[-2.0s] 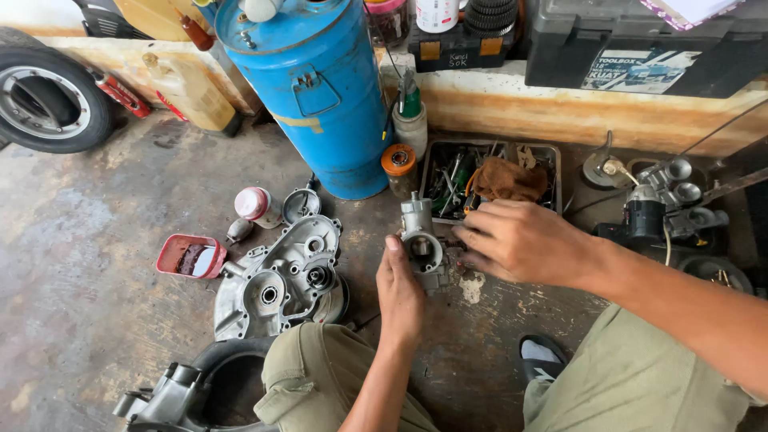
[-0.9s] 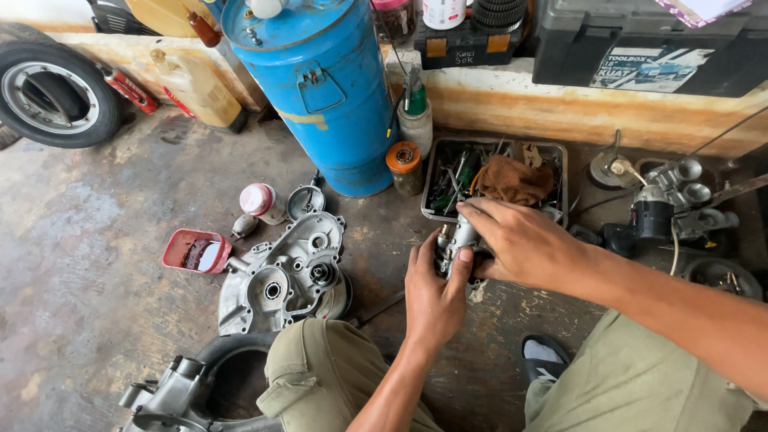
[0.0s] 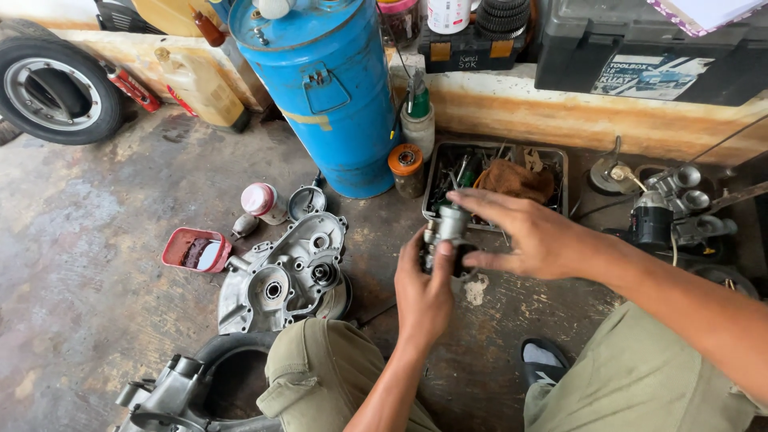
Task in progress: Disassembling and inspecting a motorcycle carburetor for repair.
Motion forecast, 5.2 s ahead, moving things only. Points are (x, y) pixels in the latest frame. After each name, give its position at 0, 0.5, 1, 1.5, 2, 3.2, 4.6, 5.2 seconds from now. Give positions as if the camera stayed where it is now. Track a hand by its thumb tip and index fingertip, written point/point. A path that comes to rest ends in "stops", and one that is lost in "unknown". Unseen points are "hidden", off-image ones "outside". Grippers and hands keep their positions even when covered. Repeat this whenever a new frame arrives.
silver motorcycle carburetor: (449, 240) (423, 242) (429, 243) (445, 238) (458, 244) (450, 241) (461, 245) (459, 243)
left hand: (449, 245)/(430, 230) (394, 241)/(419, 229) (398, 242)/(416, 221) (448, 246)/(425, 223) (475, 254)/(435, 223) (465, 248)/(429, 226) (477, 255)/(437, 228) (472, 249)/(436, 228)
right hand: (470, 259)/(456, 198) (468, 251)/(463, 230) (474, 240)/(476, 251) (467, 269)/(455, 198) (474, 258)/(468, 204) (473, 251)/(459, 205) (465, 272)/(470, 210) (468, 260)/(465, 208)

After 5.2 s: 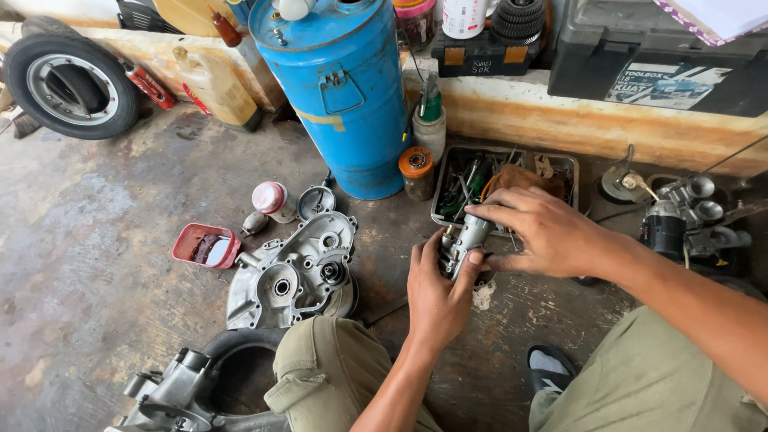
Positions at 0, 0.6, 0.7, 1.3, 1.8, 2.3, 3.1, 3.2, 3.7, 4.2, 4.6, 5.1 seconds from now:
silver motorcycle carburetor: (468, 247) (481, 246) (482, 246) (482, 244) (482, 245) (455, 240) (430, 236) (427, 237) (425, 240) (426, 246) (433, 250) (434, 249)
small red-collared flat screwdriver bit: hidden hidden hidden hidden hidden hidden hidden hidden hidden (493, 186) (539, 186) (532, 174)
left hand: (481, 254)/(445, 232) (443, 243)/(454, 229) (451, 248)/(458, 231) (447, 247)/(458, 230) (448, 245)/(459, 231) (458, 250)/(432, 236) (425, 233)/(409, 220) (417, 228)/(408, 221) (418, 230)/(416, 224) (421, 245)/(430, 232) stops
right hand: (477, 264)/(474, 212) (491, 241)/(475, 195) (490, 239)/(477, 194) (491, 230)/(474, 195) (491, 228)/(476, 195) (487, 214)/(475, 180) (465, 255)/(459, 242) (465, 254)/(460, 241) (468, 254)/(461, 239) (494, 198)/(487, 190) (540, 174)/(530, 179) (529, 177)/(524, 188)

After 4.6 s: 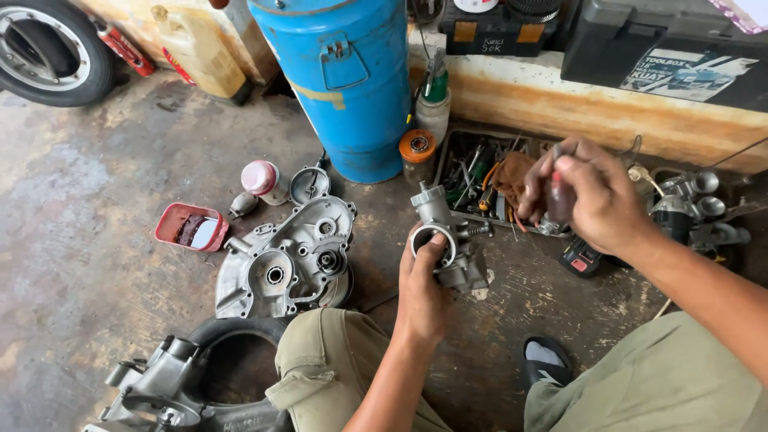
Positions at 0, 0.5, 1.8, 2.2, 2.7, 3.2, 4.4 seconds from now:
silver motorcycle carburetor: (442, 242) (442, 241) (459, 242) (465, 243) (467, 249) (477, 268) (495, 272)
small red-collared flat screwdriver bit: (557, 180) (552, 168) (519, 185) (522, 185) (523, 176) (527, 171) (547, 151)
left hand: (435, 242)/(445, 220) (434, 238)/(444, 224) (454, 221)/(432, 209) (439, 218)/(434, 204) (431, 218)/(454, 209) (437, 226)/(469, 209) (460, 232)/(477, 239)
right hand: (559, 168)/(548, 173) (549, 171)/(542, 181) (525, 186)/(513, 189) (533, 188)/(523, 190) (536, 176)/(520, 169) (530, 176)/(526, 170) (542, 170)/(533, 154)

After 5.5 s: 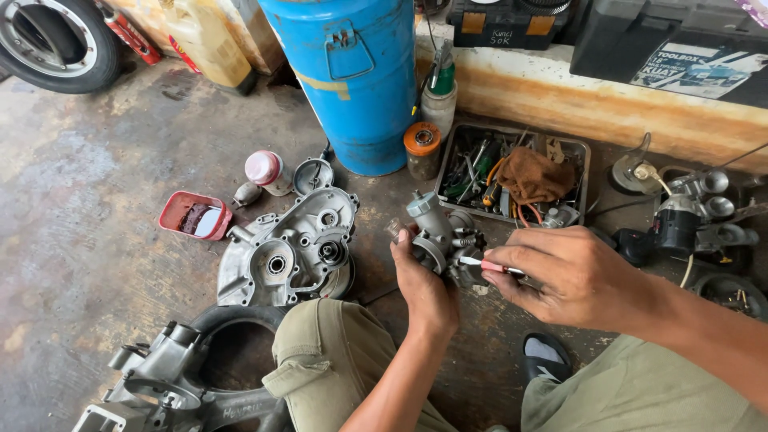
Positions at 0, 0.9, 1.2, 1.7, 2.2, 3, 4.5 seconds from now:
left hand: (400, 235)/(432, 219) (396, 239)/(413, 224) (394, 225)/(405, 219) (400, 222)/(415, 217) (403, 225)/(417, 223) (409, 222)/(427, 222) (396, 237)/(409, 225)
right hand: (492, 275)/(490, 264) (486, 280)/(488, 269) (484, 273)/(488, 277) (488, 264)/(498, 275) (499, 257)/(499, 272) (519, 243)/(502, 268) (490, 278)/(502, 268)

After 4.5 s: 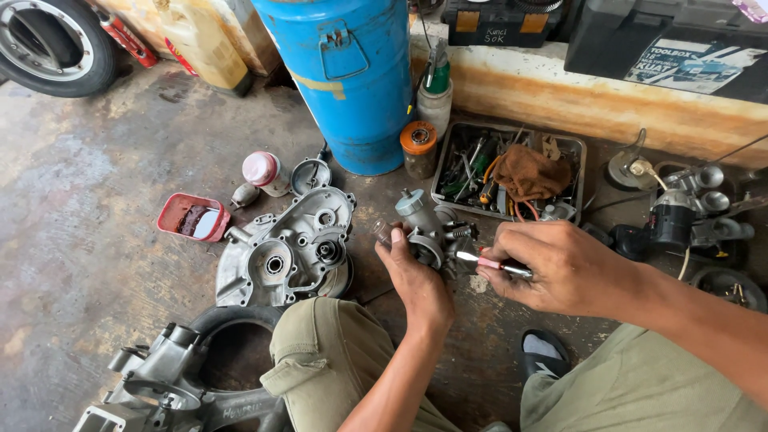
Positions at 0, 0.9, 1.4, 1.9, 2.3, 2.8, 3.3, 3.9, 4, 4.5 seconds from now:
left hand: (394, 237)/(407, 224) (401, 226)/(406, 220) (407, 219)/(418, 217) (405, 220)/(420, 219) (391, 236)/(406, 226) (401, 232)/(400, 222) (397, 235)/(393, 222) (397, 232)/(399, 221) (396, 230)/(401, 219) (404, 222)/(417, 217)
right hand: (488, 276)/(500, 266) (488, 262)/(498, 275) (500, 250)/(496, 265) (502, 249)/(498, 262) (495, 271)/(498, 257) (487, 269)/(493, 264) (484, 268)/(491, 265) (486, 265)/(496, 274) (489, 260)/(503, 273) (503, 250)/(505, 271)

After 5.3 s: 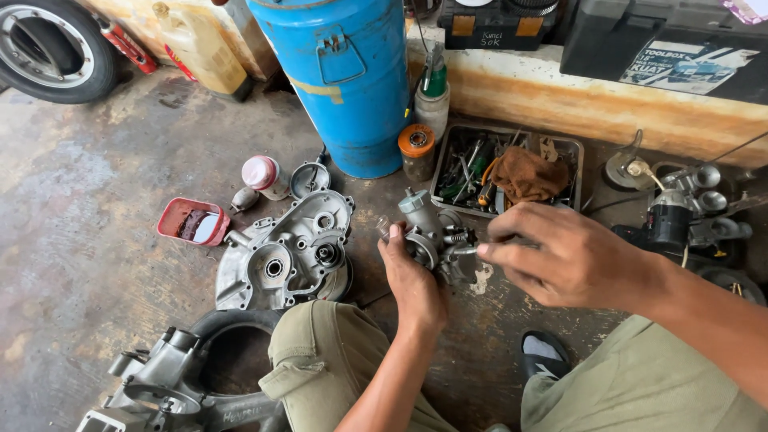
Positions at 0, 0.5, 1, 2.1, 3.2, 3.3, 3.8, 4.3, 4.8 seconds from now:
small red-collared flat screwdriver bit: (478, 250) (485, 264) (483, 265) (489, 256) (488, 257) (488, 257) (489, 258) (490, 249) (491, 248)
left hand: (391, 234)/(415, 228) (388, 238)/(401, 226) (397, 228)/(398, 219) (412, 224)/(423, 224) (398, 234)/(413, 231) (398, 234)/(413, 231) (397, 234)/(415, 228) (397, 235)/(410, 227) (398, 234)/(408, 226)
right hand: (504, 259)/(487, 252) (491, 273)/(492, 259) (485, 269)/(492, 269) (499, 259)/(508, 278) (495, 266)/(484, 255) (496, 268)/(485, 255) (497, 269)/(483, 254) (489, 262)/(489, 246) (491, 262)/(494, 251)

